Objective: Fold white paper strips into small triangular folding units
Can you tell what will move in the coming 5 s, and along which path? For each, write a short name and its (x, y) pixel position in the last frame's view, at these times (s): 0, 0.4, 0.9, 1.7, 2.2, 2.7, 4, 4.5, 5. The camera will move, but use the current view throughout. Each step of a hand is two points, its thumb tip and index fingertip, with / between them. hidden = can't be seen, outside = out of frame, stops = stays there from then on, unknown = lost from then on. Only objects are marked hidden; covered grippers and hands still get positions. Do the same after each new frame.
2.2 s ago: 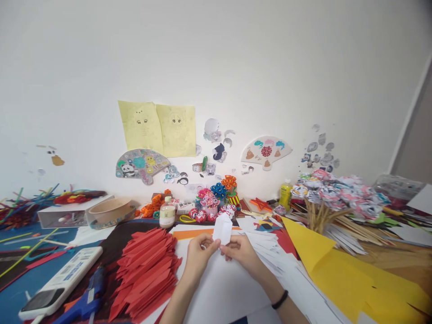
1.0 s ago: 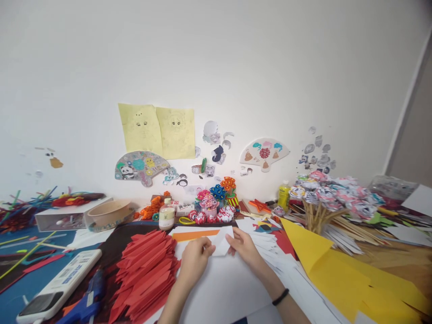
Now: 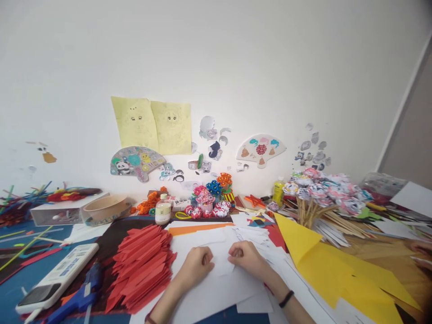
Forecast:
white paper strip with folded corners: (221, 260) (222, 264) stops
left hand: (209, 264)/(210, 264) (209, 261)/(213, 260) (208, 261)/(214, 259) (214, 264)/(214, 268) (214, 267)/(214, 271) stops
right hand: (230, 260)/(230, 258) (231, 260)/(229, 257) (230, 258)/(228, 258) (228, 258)/(228, 265) (227, 258)/(230, 266) (228, 259)/(230, 267) (229, 274)/(230, 271) (228, 271)/(230, 270) (229, 266)/(230, 268)

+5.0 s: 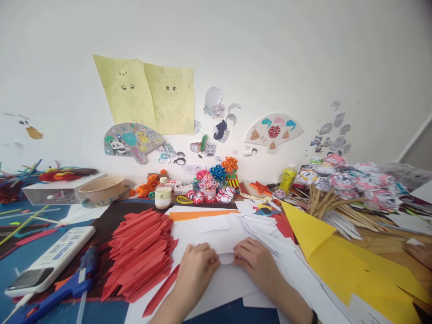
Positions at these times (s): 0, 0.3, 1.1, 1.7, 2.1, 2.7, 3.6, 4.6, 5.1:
left hand: (216, 260)/(218, 265) (214, 257)/(216, 264) (214, 252)/(213, 259) (214, 252)/(213, 260) (214, 252)/(212, 259) (215, 253)/(224, 251) (216, 252)/(224, 252) (219, 253)/(226, 255) (220, 253)/(225, 256)
right hand: (236, 258)/(237, 261) (236, 260)/(237, 263) (236, 256)/(237, 259) (238, 256)/(237, 259) (239, 254)/(239, 258) (241, 256)/(237, 247) (238, 254)/(231, 258) (235, 255)/(233, 257) (234, 254)/(230, 253)

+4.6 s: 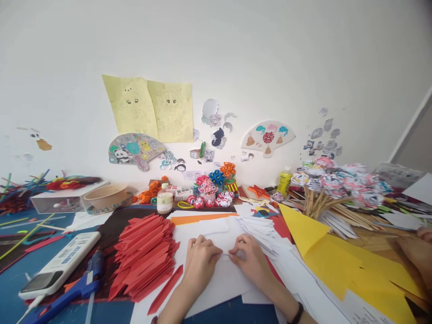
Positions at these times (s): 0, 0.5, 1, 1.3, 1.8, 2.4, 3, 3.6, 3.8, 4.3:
white paper strip with folded corners: (225, 257) (225, 256) (226, 258) (226, 259) (227, 265) (230, 261) (229, 259) (226, 250) (227, 250) (240, 233)
left hand: (219, 252)/(225, 254) (220, 252)/(224, 255) (219, 254)/(220, 254) (217, 257)/(221, 258) (219, 269)/(217, 271) (223, 257)/(222, 267) (221, 256)/(223, 265) (214, 250)/(218, 251) (215, 250)/(221, 248) (216, 242)/(223, 229)
right hand: (234, 254)/(232, 256) (233, 253)/(229, 253) (233, 256)/(231, 255) (235, 254)/(233, 259) (240, 257)/(235, 264) (241, 255)/(237, 265) (233, 255)/(235, 264) (235, 250)/(234, 254) (234, 254)/(233, 251) (254, 236)/(253, 233)

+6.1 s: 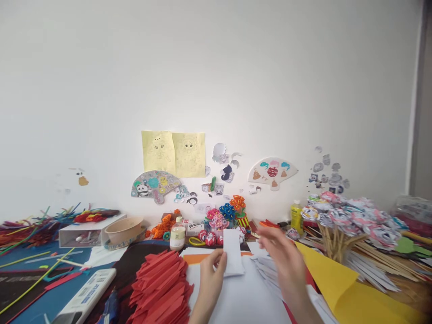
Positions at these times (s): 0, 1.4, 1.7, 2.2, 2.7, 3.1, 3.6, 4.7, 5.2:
white rectangular paper strip: (232, 251) (230, 269) (229, 274) (228, 275) (230, 279) (230, 284) (234, 281) (237, 272) (244, 266)
left hand: (226, 253)/(229, 260) (227, 256)/(228, 253) (227, 255)/(228, 258) (228, 256)/(228, 258) (228, 255)/(229, 259) (227, 257)/(227, 263) (231, 259)/(231, 268) (237, 265)/(236, 276) (243, 271)/(242, 284)
right hand: (256, 239)/(253, 229) (234, 258)/(233, 272) (232, 261)/(231, 267) (233, 259)/(233, 264) (233, 261)/(233, 266) (232, 265)/(235, 271) (235, 262)/(239, 269) (242, 254)/(244, 260) (248, 249)/(249, 254)

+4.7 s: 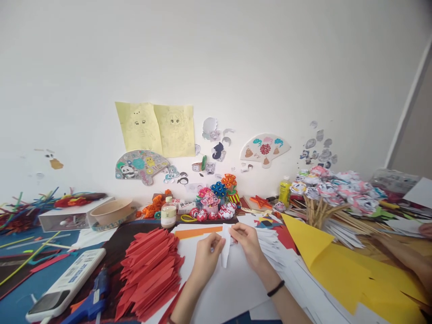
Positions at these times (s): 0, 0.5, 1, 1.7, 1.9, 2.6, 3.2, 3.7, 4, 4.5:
white rectangular paper strip: (225, 245) (233, 239) (227, 234) (224, 246) (224, 246) (224, 248) (227, 249) (227, 250) (228, 252) (228, 255)
left hand: (226, 239)/(224, 248) (231, 244)/(230, 254) (229, 240)/(228, 249) (214, 233)/(217, 235) (215, 234)/(217, 236) (216, 238)/(218, 231) (219, 233)/(219, 234) (219, 234)/(217, 243) (220, 234)/(219, 238) (217, 234)/(217, 239)
right hand: (231, 228)/(232, 233) (237, 223)/(238, 228) (236, 225)/(228, 226) (224, 237)/(218, 232) (222, 239)/(218, 232) (219, 238)/(221, 243) (221, 238)/(218, 237) (221, 236)/(221, 243) (222, 236)/(223, 245) (221, 241)/(236, 249)

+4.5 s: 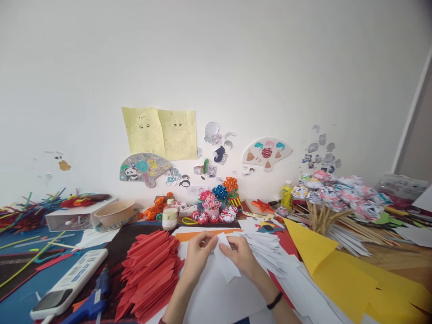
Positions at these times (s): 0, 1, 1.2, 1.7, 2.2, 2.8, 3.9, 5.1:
white rectangular paper strip: (227, 258) (228, 256) (228, 256) (228, 256) (228, 257) (222, 239) (224, 227) (221, 225)
left hand: (217, 237)/(217, 242) (217, 239)/(219, 242) (218, 240)/(218, 243) (218, 241)/(218, 244) (217, 238)/(217, 243) (221, 238)/(218, 243) (214, 244)/(222, 234) (217, 237)/(212, 228)
right hand: (221, 244)/(235, 252) (222, 243)/(233, 252) (222, 244)/(235, 252) (221, 244)/(231, 253) (222, 245)/(235, 255) (223, 236)/(222, 241) (230, 235)/(230, 242) (223, 238)/(222, 234)

